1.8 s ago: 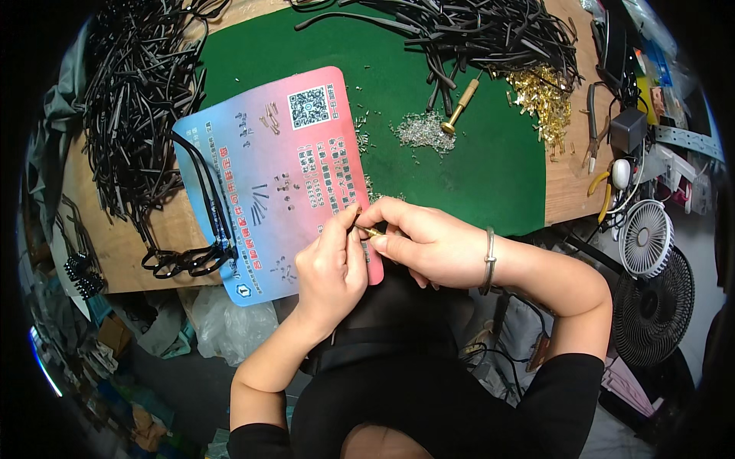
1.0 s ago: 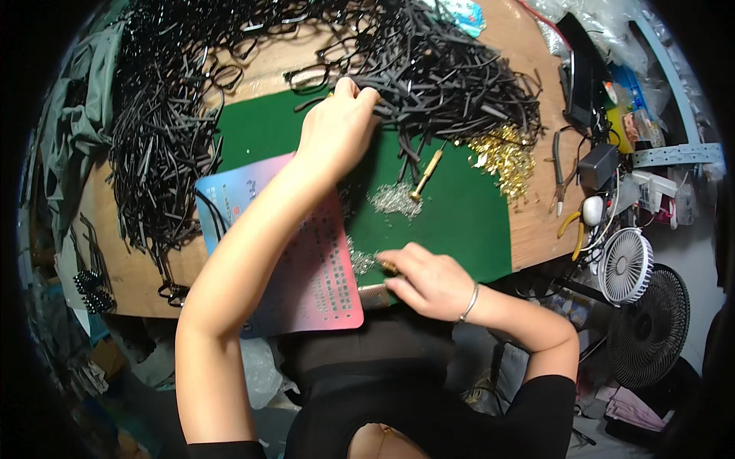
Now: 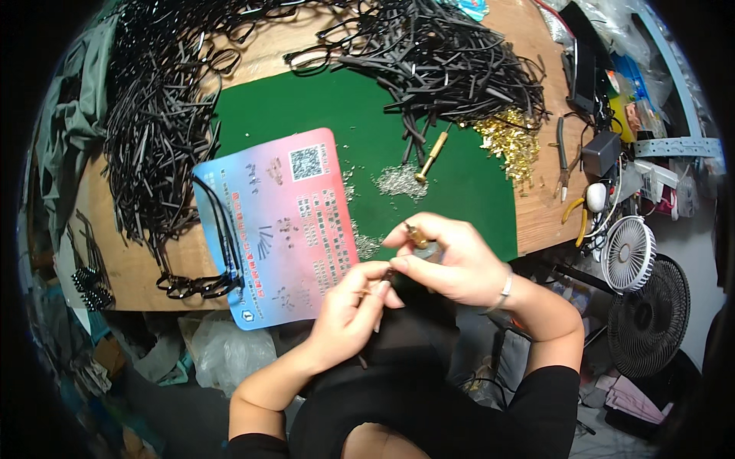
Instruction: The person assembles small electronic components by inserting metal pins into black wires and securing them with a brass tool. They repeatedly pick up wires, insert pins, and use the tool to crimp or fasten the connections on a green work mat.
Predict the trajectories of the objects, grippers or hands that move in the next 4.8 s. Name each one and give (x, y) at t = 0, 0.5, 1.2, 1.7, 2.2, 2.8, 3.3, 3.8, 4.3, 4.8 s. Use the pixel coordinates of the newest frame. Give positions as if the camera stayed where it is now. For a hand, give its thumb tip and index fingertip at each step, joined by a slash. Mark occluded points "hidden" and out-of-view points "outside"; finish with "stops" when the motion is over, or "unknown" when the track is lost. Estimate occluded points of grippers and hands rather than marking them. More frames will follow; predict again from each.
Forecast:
electric screwdriver with brass tip: (425, 247) (412, 269) (435, 234) (432, 230) (429, 229) (432, 226) (425, 229) (375, 272) (381, 279) (377, 272)
black eyeglass temple arm: (363, 344) (356, 310) hidden hidden (329, 285) (329, 285) (330, 285) (342, 286) (345, 282) (348, 283)
black eyeglass temple arm: (380, 293) (373, 302) (344, 280) (352, 276) (349, 281) (348, 282) (342, 267) (348, 263) stops
small gold hinge piece: (390, 270) (374, 274) (350, 258) (355, 249) (349, 249) (350, 247) (349, 247) (353, 248) stops
left hand: (382, 284)/(392, 268) (376, 286)/(385, 271) (336, 277)/(342, 252) (342, 269)/(351, 244) (342, 263)/(348, 246) (342, 266)/(347, 245) (342, 267)/(348, 246) (345, 273)/(347, 241) stops
right hand: (401, 255)/(397, 245) (377, 269)/(384, 259) (428, 251)/(427, 220) (422, 243)/(409, 213) (422, 243)/(402, 212) (421, 241)/(407, 208) (419, 240)/(402, 212) (377, 284)/(358, 262) (369, 265)/(352, 261) (376, 284)/(368, 258)

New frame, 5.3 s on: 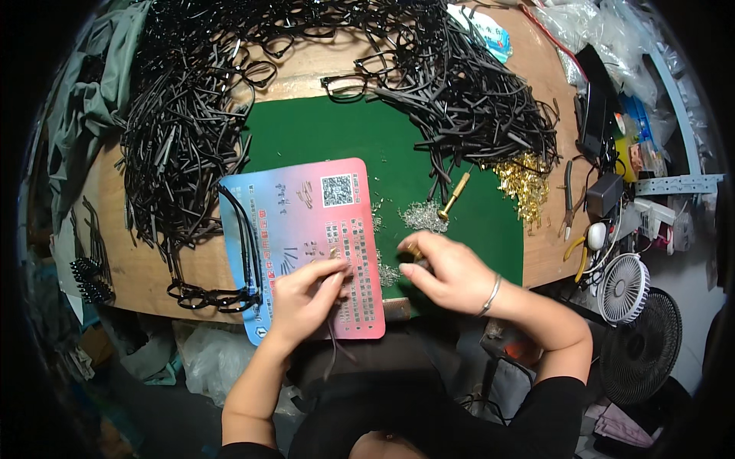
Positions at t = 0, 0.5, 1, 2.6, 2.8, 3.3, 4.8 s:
electric screwdriver with brass tip: (415, 258) (395, 101) (396, 94) (445, 270) (445, 269) (441, 276) hidden
black eyeglass temple arm: (334, 327) (357, 321) (311, 290) (316, 312) (317, 315) (313, 316) (306, 258)
black eyeglass temple arm: (334, 347) (328, 358) (348, 336) (351, 329) (351, 329) (351, 327) (342, 336)
black eyeglass front frame: (364, 86) (372, 95) (380, 95) (358, 325) (359, 324) (358, 324) (358, 333)
left hand: (338, 277)/(346, 261) (360, 297)/(364, 283) (348, 280)/(345, 274) (348, 271)/(354, 265) (348, 272)/(354, 267) (351, 278)/(355, 269) (358, 274)/(360, 272)
right hand: (403, 267)/(407, 250) (407, 114)/(413, 116) (409, 104)/(409, 102) (434, 287)/(423, 261) (431, 283)/(418, 257) (432, 292)/(415, 267) unknown

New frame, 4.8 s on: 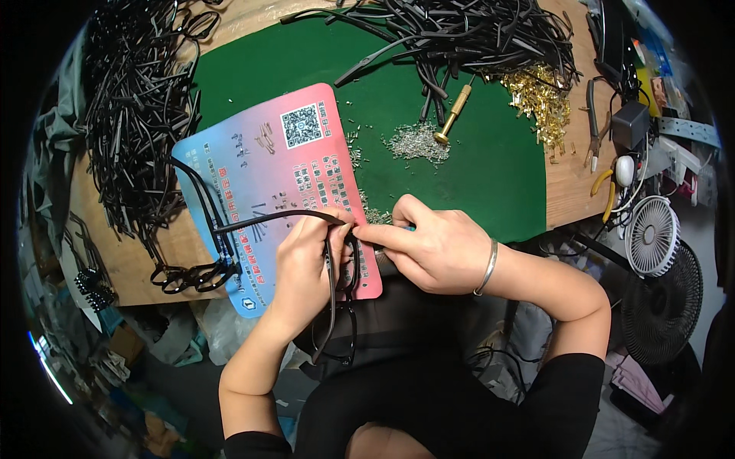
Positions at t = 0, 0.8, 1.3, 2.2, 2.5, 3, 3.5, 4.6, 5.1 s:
electric screwdriver with brass tip: hidden (400, 223) (437, 215) (455, 208) (454, 210) (443, 212) (412, 259) (389, 256) (397, 237)
black eyeglass temple arm: (279, 215) (291, 227) (281, 209) (265, 165) (249, 153) (232, 141) (232, 137) (236, 136) (195, 194)
black eyeglass temple arm: (332, 301) (345, 302) (329, 277) (325, 367) (331, 356) (307, 348) (306, 341) (319, 335) (267, 274)
black eyeglass front frame: (350, 295) (353, 296) (333, 251) (329, 226) (323, 213) (323, 213) (327, 211) (326, 210) (315, 267)
left hand: (343, 224)/(347, 221) (343, 222)/(345, 217) (318, 183)/(316, 173) (344, 309)/(346, 302) (340, 288)/(347, 278) (347, 286)/(341, 282) (348, 279)/(339, 274) (348, 275)/(340, 274) (387, 307)/(369, 294)

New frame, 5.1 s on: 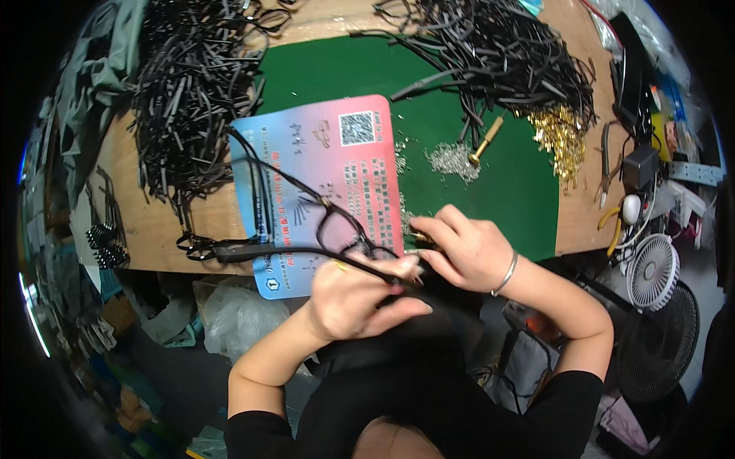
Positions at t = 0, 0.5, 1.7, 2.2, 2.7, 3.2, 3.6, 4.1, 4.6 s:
electric screwdriver with brass tip: (426, 240) (436, 241) (444, 239) (443, 238) (506, 108) (555, 151) (488, 219) (466, 242) (456, 230)
black eyeglass temple arm: (260, 163) (228, 215) (257, 166) stops
black eyeglass temple arm: (308, 250) (198, 268) (253, 178) stops
black eyeglass front frame: (363, 243) (212, 250) (197, 250) (223, 246) stops
black eyeglass temple arm: hidden hidden hidden (179, 99) (321, 230) (385, 263) (397, 271) (412, 281) (416, 274)
small gold hinge piece: hidden hidden hidden hidden hidden (536, 149) (461, 225) (425, 256) (424, 257)
left hand: (412, 297)/(402, 278) (277, 271)/(264, 246) (276, 236)/(261, 215) (180, 111)/(175, 116) (310, 230)/(321, 214) (388, 262)/(388, 230) (399, 275)/(404, 248) (411, 284)/(422, 258) (413, 276)/(428, 256)
right hand: (428, 261)/(418, 226) (436, 255)/(428, 227) (440, 254)/(434, 226) (441, 254)/(440, 229) (509, 115)/(517, 112) (539, 153)/(540, 145) (462, 230)/(456, 219) (432, 251)/(430, 240) (424, 248)/(422, 243)

